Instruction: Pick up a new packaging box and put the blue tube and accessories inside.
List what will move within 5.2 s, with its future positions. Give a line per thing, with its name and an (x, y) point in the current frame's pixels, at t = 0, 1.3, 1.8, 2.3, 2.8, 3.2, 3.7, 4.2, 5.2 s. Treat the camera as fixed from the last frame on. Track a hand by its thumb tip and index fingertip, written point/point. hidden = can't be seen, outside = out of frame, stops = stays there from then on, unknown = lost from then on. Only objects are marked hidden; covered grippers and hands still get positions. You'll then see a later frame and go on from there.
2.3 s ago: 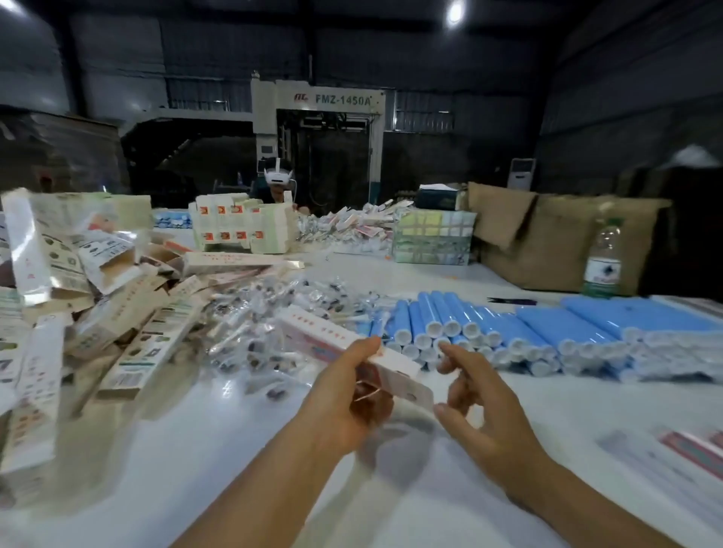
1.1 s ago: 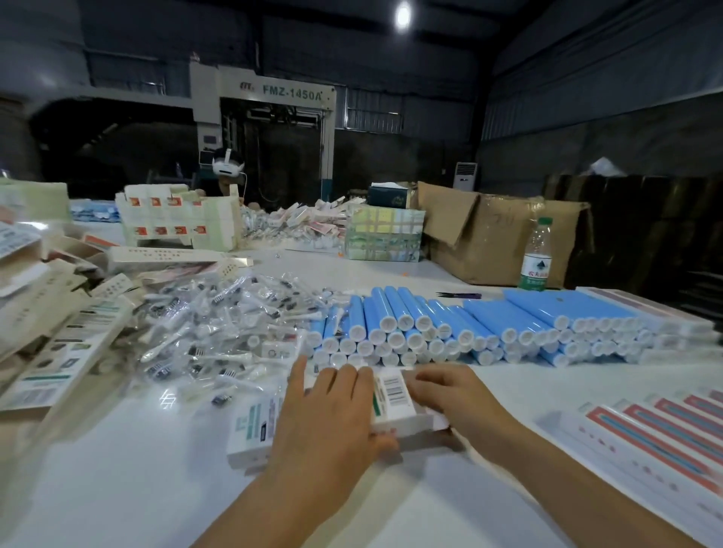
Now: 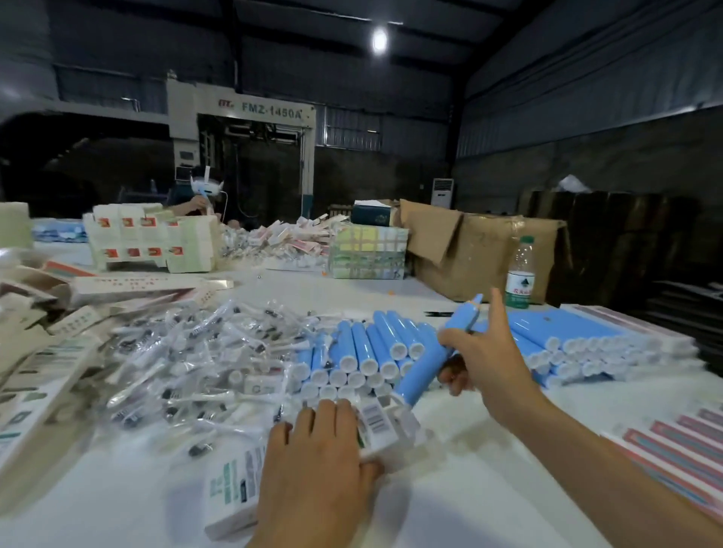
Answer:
white toothbrush packaging box: (311, 466) (312, 467) (306, 467) (300, 466) (322, 476) (320, 472) (317, 471) (323, 472) (328, 468)
plastic-wrapped brush head: hidden hidden (304, 349) (316, 306) (421, 396) hidden hidden hidden hidden
right hand: (439, 332)/(490, 281) (409, 433)/(397, 411) (324, 344)/(310, 349) (308, 304)/(317, 316) (416, 390)/(425, 374) (406, 403)/(391, 417) (412, 411)/(384, 413) (405, 407)/(384, 408) (407, 412)/(387, 395)

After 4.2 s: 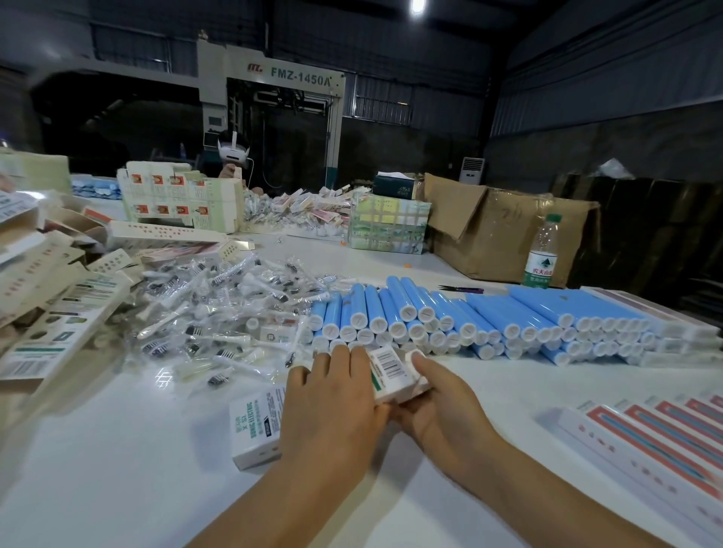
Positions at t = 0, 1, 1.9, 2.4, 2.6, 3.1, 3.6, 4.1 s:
white toothbrush packaging box: (325, 404) (330, 401) (326, 399) (331, 405) (327, 403) (330, 410) (324, 408) (308, 412)
left hand: (394, 379)/(364, 331) (410, 391)/(374, 336) (391, 426)/(352, 365) (391, 432)/(354, 371) (387, 424)/(351, 367) (385, 435)/(357, 373) (382, 429)/(348, 370) (370, 437)/(340, 373)
right hand: (406, 356)/(386, 357) (407, 359)/(391, 345) (418, 361)/(403, 335) (430, 347)/(405, 340) (417, 358)/(386, 358) (410, 370)/(392, 354) (407, 376)/(394, 359) (398, 380)/(394, 385)

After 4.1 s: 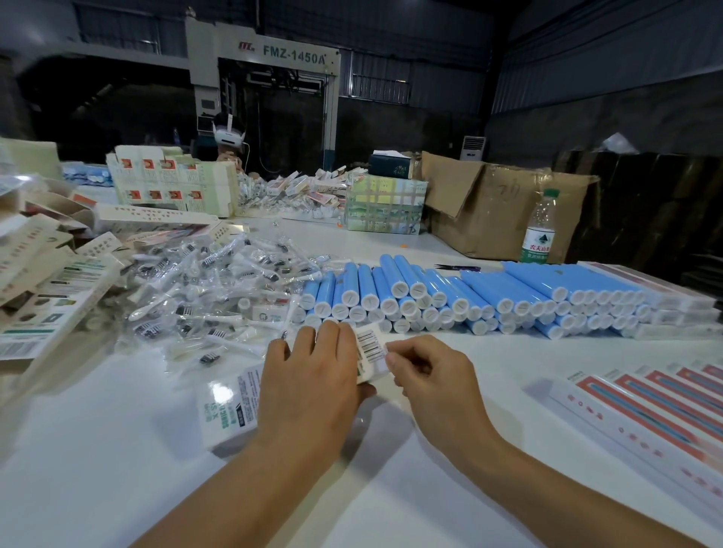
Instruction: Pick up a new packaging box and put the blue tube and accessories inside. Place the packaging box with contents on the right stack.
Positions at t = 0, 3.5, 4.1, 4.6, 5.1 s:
white toothbrush packaging box: (296, 386) hidden (629, 407) stops
white toothbrush packaging box: (52, 307) (38, 278) (280, 307) (340, 350) (317, 389)
left hand: (360, 410)/(328, 349) (48, 318)/(38, 264) (303, 283)/(303, 296) (383, 375)/(359, 301) (385, 395)/(365, 338)
right hand: (385, 354)/(381, 358) (379, 299)/(355, 276) (364, 341)/(352, 309) (389, 352)/(370, 348) (424, 283)/(425, 302)

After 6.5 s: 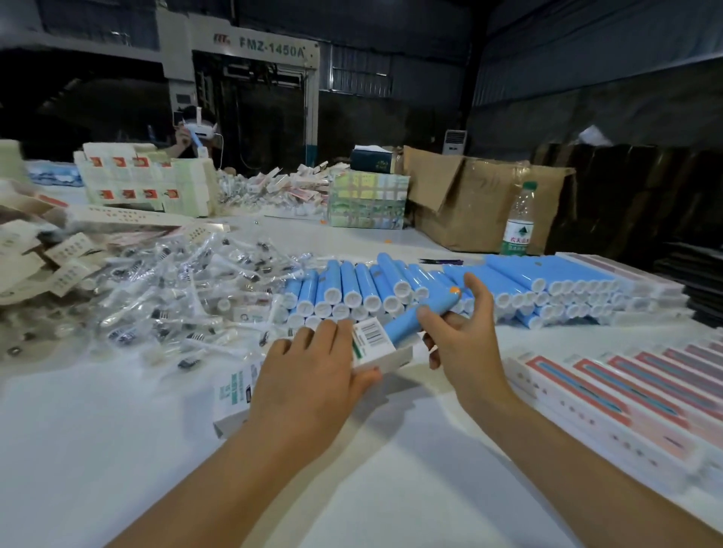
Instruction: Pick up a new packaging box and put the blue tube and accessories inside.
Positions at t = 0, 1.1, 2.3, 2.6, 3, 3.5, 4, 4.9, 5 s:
white toothbrush packaging box: (311, 376) (321, 396) (303, 374) (286, 367) (292, 371) (299, 378) (307, 372) (305, 365) (305, 366)
left hand: (379, 362)/(346, 314) (369, 390)/(345, 350) (373, 356)/(345, 304) (352, 343)/(320, 297) (364, 352)/(332, 302) (373, 361)/(341, 306) (372, 352)/(343, 298) (369, 370)/(332, 323) (369, 369)/(333, 323)
right hand: (419, 307)/(455, 273) (270, 314)/(257, 323) (404, 297)/(371, 315) (388, 324)/(377, 319) (375, 336)/(388, 293) (376, 343)/(360, 354) (363, 330)/(355, 329) (389, 327)/(363, 322) (384, 328)/(360, 320)

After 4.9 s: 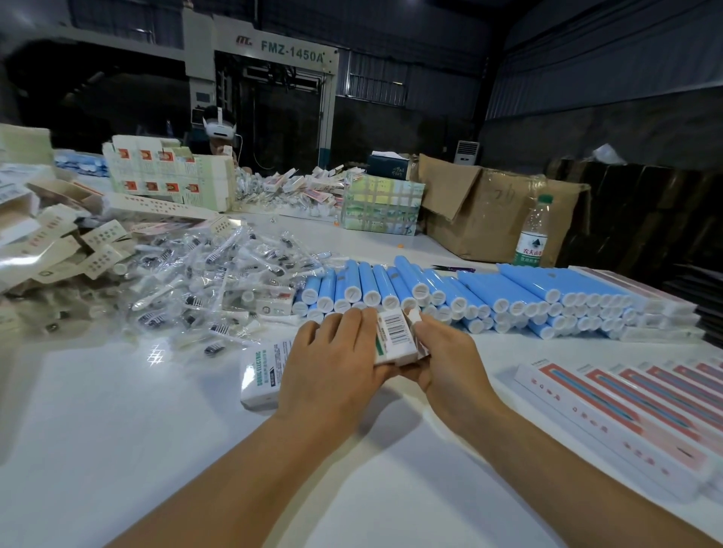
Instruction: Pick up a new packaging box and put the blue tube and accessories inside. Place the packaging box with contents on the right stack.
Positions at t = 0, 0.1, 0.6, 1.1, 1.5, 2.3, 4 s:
white toothbrush packaging box: (330, 358) (330, 358) (325, 360) (319, 364) (318, 369) (310, 371) (652, 429)
left hand: (391, 367)/(357, 319) (392, 366)/(358, 319) (383, 366)/(351, 321) (377, 381)/(348, 326) (377, 390)/(348, 332) (385, 356)/(359, 299) (390, 373)/(398, 392)
right hand: (411, 327)/(388, 321) (407, 328)/(385, 318) (397, 340)/(379, 316) (398, 342)/(398, 341) (395, 339)/(394, 329) (395, 338)/(400, 359) (519, 355)/(517, 368)

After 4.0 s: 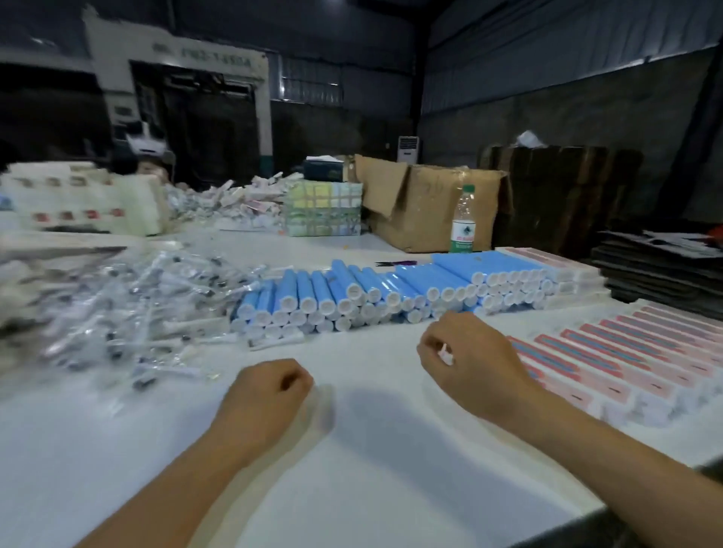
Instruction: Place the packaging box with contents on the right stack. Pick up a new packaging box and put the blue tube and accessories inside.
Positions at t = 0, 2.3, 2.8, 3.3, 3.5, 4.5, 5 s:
white toothbrush packaging box: (531, 382) (489, 371) (489, 371) (489, 371) (489, 371) (489, 371) hidden
white toothbrush packaging box: hidden (212, 399) (242, 389) (242, 387) (242, 384) (262, 394) hidden
blue tube: hidden hidden hidden (334, 285) (327, 264) hidden hidden
left hand: (305, 380)/(313, 397) (220, 353)/(245, 349) (297, 380)/(278, 327) (296, 376)/(281, 336) (292, 371)/(272, 324) (306, 385)/(284, 341) unknown
right hand: (417, 340)/(418, 352) (308, 330)/(296, 353) (332, 336)/(322, 343) (312, 273)/(326, 272) (311, 254)/(315, 237) (354, 297)/(340, 304) unknown

